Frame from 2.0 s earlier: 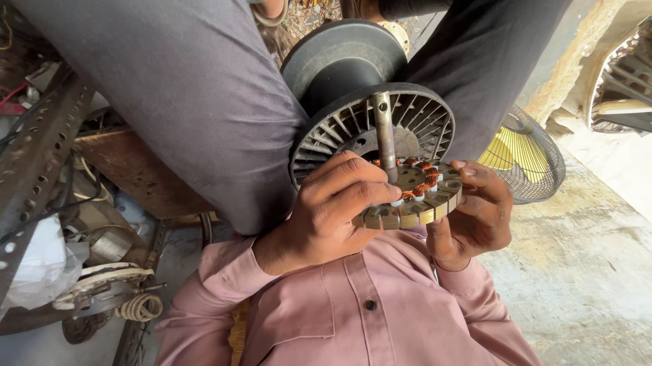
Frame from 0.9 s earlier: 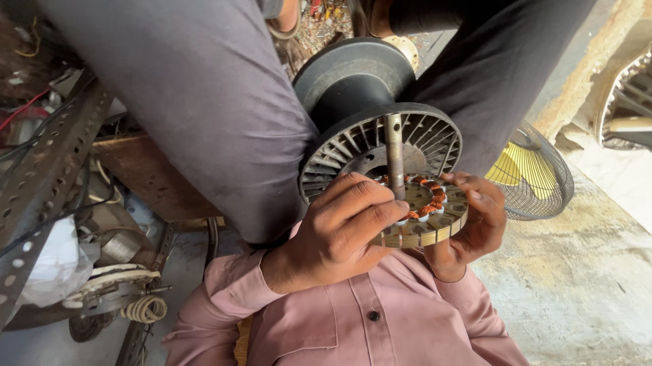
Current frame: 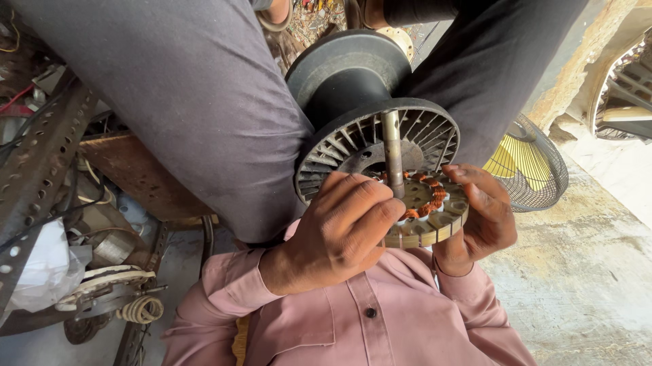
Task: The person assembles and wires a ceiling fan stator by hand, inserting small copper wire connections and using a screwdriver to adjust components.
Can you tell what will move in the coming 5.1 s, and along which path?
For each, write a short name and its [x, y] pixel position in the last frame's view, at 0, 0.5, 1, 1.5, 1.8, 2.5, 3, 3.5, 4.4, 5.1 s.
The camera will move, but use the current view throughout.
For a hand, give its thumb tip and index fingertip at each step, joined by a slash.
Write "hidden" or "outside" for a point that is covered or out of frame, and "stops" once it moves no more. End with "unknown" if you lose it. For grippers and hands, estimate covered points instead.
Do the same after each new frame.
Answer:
ceiling fan stator with copper windings and steel shaft: [404, 205] [403, 211] [422, 219] [422, 232] [435, 244] [420, 247] [414, 213] [412, 216] [418, 227] [426, 226]
left hand: [382, 223]/[399, 204] [387, 225]/[392, 216] [434, 253]/[430, 223] [386, 253]/[383, 214] [417, 253]/[418, 223] [366, 272]/[370, 244] [407, 235]/[398, 231] [413, 232]/[410, 230] [418, 241]/[416, 238] [414, 248]/[409, 236]
right hand: [452, 219]/[472, 186] [448, 229]/[466, 204] [449, 224]/[472, 207] [453, 255]/[471, 252] [443, 251]/[459, 261] [409, 257]/[425, 262] [456, 247]/[472, 252] [440, 233]/[457, 241] [436, 250]/[446, 250] [432, 243]/[440, 246]

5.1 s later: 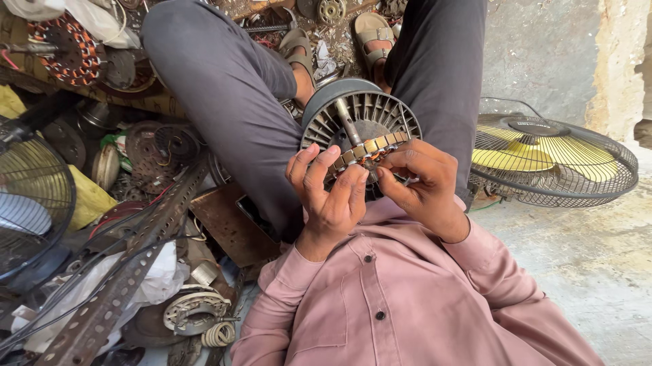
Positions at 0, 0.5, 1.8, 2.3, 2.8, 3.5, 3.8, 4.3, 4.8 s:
left hand: [365, 173]/[359, 165] [371, 169]/[366, 160] [361, 170]/[372, 165] [368, 171]/[367, 171] [369, 172]/[369, 171] [365, 172]/[363, 174] [373, 180]/[367, 175] [348, 165]/[352, 159] [351, 165]/[350, 159]
right hand: [379, 167]/[386, 166] [376, 176]/[382, 170] [380, 163]/[375, 151] [376, 173]/[346, 164] [370, 168]/[364, 156] [363, 172]/[356, 160] [386, 159]/[392, 154] [361, 170]/[362, 163] [369, 162]/[371, 155]

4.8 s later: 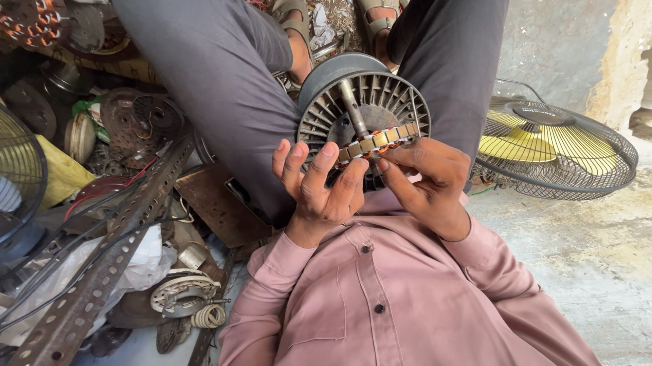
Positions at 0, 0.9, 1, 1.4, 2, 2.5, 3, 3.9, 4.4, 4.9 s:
ceiling fan stator with copper windings and steel shaft: [370, 144] [376, 143] [378, 144] [371, 151] [369, 149] [368, 149] [369, 154] [382, 162] [385, 165] [378, 163]
left hand: [361, 165]/[360, 158] [365, 154]/[373, 150] [370, 154]/[376, 150] [363, 179]/[370, 177] [378, 166]/[384, 163] [373, 172]/[374, 168] [334, 159]/[314, 100] [398, 211]/[363, 158] [399, 214]/[365, 167] [391, 213]/[358, 166]
right hand: [381, 162]/[385, 155] [371, 175]/[377, 166] [369, 178]/[373, 166] [405, 173]/[409, 159] [376, 164]/[381, 155] [385, 166]/[390, 157] [407, 168]/[423, 148] [400, 186]/[416, 175] [402, 183]/[408, 179] [401, 189]/[419, 174]

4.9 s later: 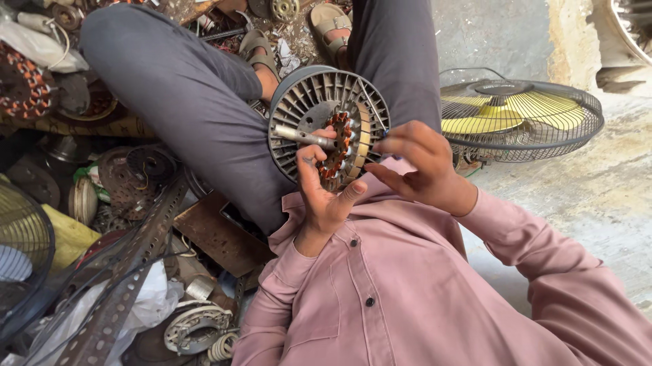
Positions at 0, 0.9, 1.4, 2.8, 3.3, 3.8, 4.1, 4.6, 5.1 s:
right hand: [370, 168]/[381, 148] [374, 165]/[376, 149] [378, 165]/[375, 148] [373, 162]/[374, 149] [374, 173]/[374, 160] [374, 166]/[378, 157] [385, 166]/[388, 152] [383, 180]/[382, 151] [381, 174]/[386, 152]

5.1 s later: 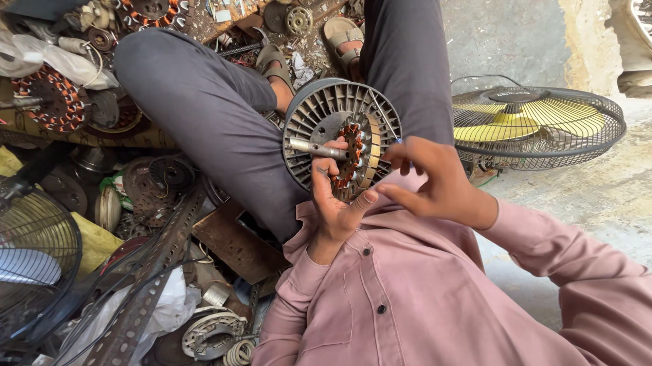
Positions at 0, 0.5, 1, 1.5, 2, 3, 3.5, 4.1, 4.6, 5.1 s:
left hand: [373, 199]/[339, 171] [374, 197]/[340, 166] [373, 196]/[341, 167] [376, 196]/[345, 155] [373, 197]/[341, 164] [374, 195]/[340, 170] [375, 197]/[342, 167] [372, 196]/[339, 161] [372, 196]/[342, 163] [371, 197]/[339, 168]
right hand: [389, 183]/[394, 161] [390, 181]/[394, 165] [386, 180]/[388, 170] [388, 179]/[392, 173] [386, 181]/[390, 170] [378, 176]/[385, 174] [377, 162]/[387, 193] [388, 167]/[387, 176] [391, 180]/[392, 168] [386, 181]/[388, 168]

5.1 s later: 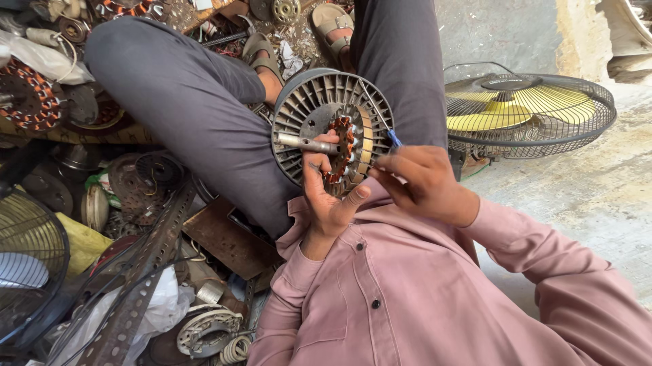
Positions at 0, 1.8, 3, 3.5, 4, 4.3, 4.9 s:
orange-handled scissors: hidden hidden [398, 175] [398, 176] [397, 175] [445, 83] hidden
left hand: [367, 195]/[333, 164] [348, 173]/[351, 171] [358, 174]/[341, 167] [358, 172]/[340, 163] [361, 173]/[344, 167] [116, 256]/[99, 244] [257, 188]/[218, 157]
right hand: [382, 177]/[384, 164] outside [422, 189]/[395, 184] [423, 194]/[396, 184] [426, 189]/[395, 184] [446, 115]/[431, 92] unknown

